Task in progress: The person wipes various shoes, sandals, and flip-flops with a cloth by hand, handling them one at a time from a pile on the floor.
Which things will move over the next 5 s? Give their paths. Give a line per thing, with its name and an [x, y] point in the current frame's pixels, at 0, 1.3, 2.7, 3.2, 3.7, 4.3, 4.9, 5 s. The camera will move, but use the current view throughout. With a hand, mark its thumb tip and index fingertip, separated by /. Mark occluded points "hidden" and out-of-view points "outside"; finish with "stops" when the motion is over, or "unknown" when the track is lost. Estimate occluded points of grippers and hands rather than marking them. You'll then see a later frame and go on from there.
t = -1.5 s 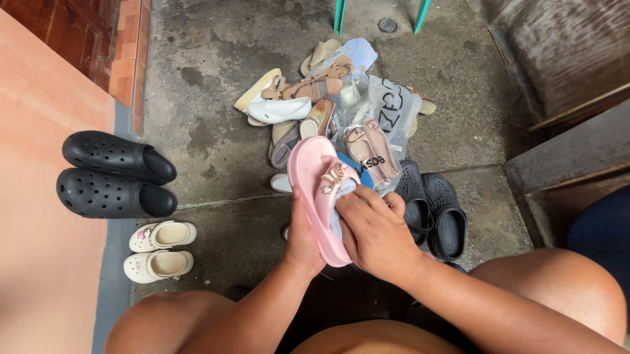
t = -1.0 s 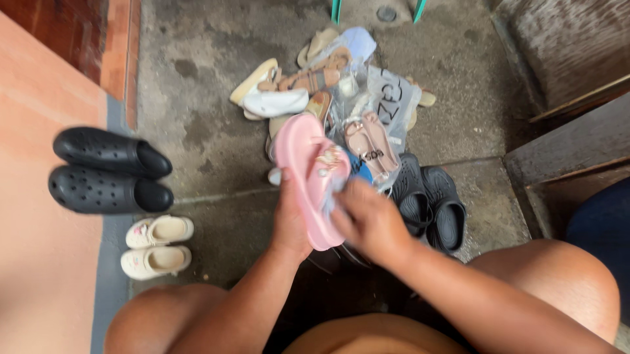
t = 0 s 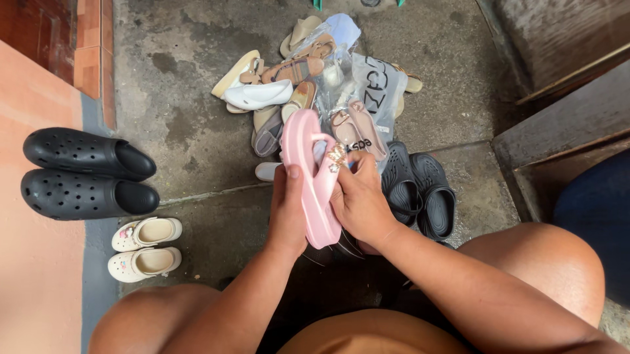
pink flip-flop with gold butterfly ornament: [312, 178] [278, 156] [260, 170] [295, 160] [293, 154] [296, 160] [339, 201] [337, 197]
pale blue-gray cloth: [321, 152] [307, 219] [331, 208] [319, 233] [327, 204] [327, 251] [348, 182] [366, 170]
left hand: [293, 168]/[304, 158] [268, 139]/[279, 130] [215, 157]/[251, 133] [269, 156]/[302, 135] [252, 152]/[295, 121] [262, 167]/[301, 151] [361, 216]/[332, 162] [361, 216]/[328, 166]
right hand: [330, 182]/[327, 163] [316, 228]/[310, 204] [341, 209]/[333, 195] [319, 222]/[318, 199] [341, 221]/[325, 203] [336, 239]/[314, 229] [357, 194]/[342, 172] [360, 177]/[353, 157]

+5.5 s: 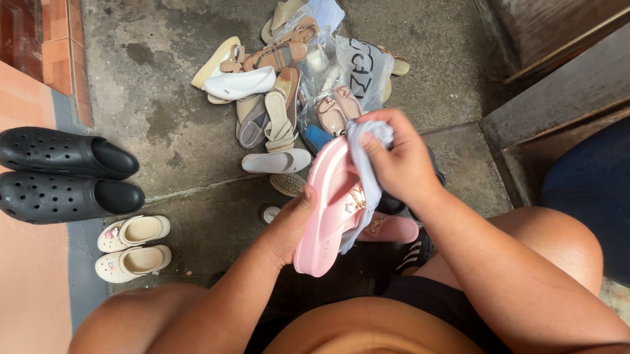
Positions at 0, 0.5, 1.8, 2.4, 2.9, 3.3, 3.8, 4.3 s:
pink flip-flop with gold butterfly ornament: [330, 205] [329, 218] [325, 219] [323, 217] [318, 219] [318, 204] [324, 197] [321, 194]
pale blue-gray cloth: [366, 162] [346, 170] [342, 166] [355, 163] [357, 181] [359, 163] [355, 203] [350, 188]
left hand: [309, 188]/[346, 181] [310, 176]/[347, 162] [313, 179]/[349, 171] [311, 180]/[340, 161] [321, 202]/[331, 204] [315, 195]/[323, 178] [323, 216]/[323, 166] [317, 211]/[314, 168]
right hand: [361, 137]/[363, 124] [356, 173]/[338, 179] [344, 179]/[329, 166] [348, 173]/[356, 145] [348, 172]/[361, 154] [344, 172]/[346, 166] [344, 168]/[321, 169] [349, 159]/[321, 162]

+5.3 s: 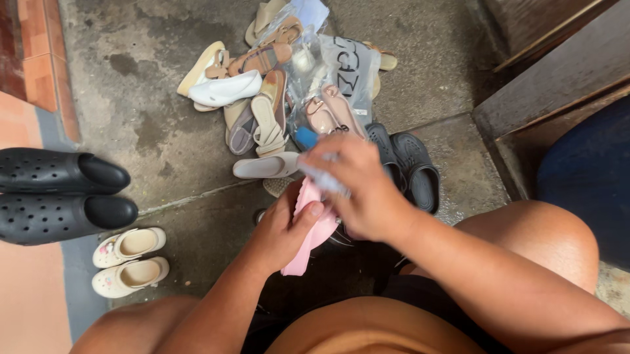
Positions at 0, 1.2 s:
pale blue-gray cloth: [323, 175] [345, 185]
left hand: [317, 205]/[313, 178] [273, 179]/[316, 169]
right hand: [326, 184]/[307, 161] [335, 159]/[334, 137]

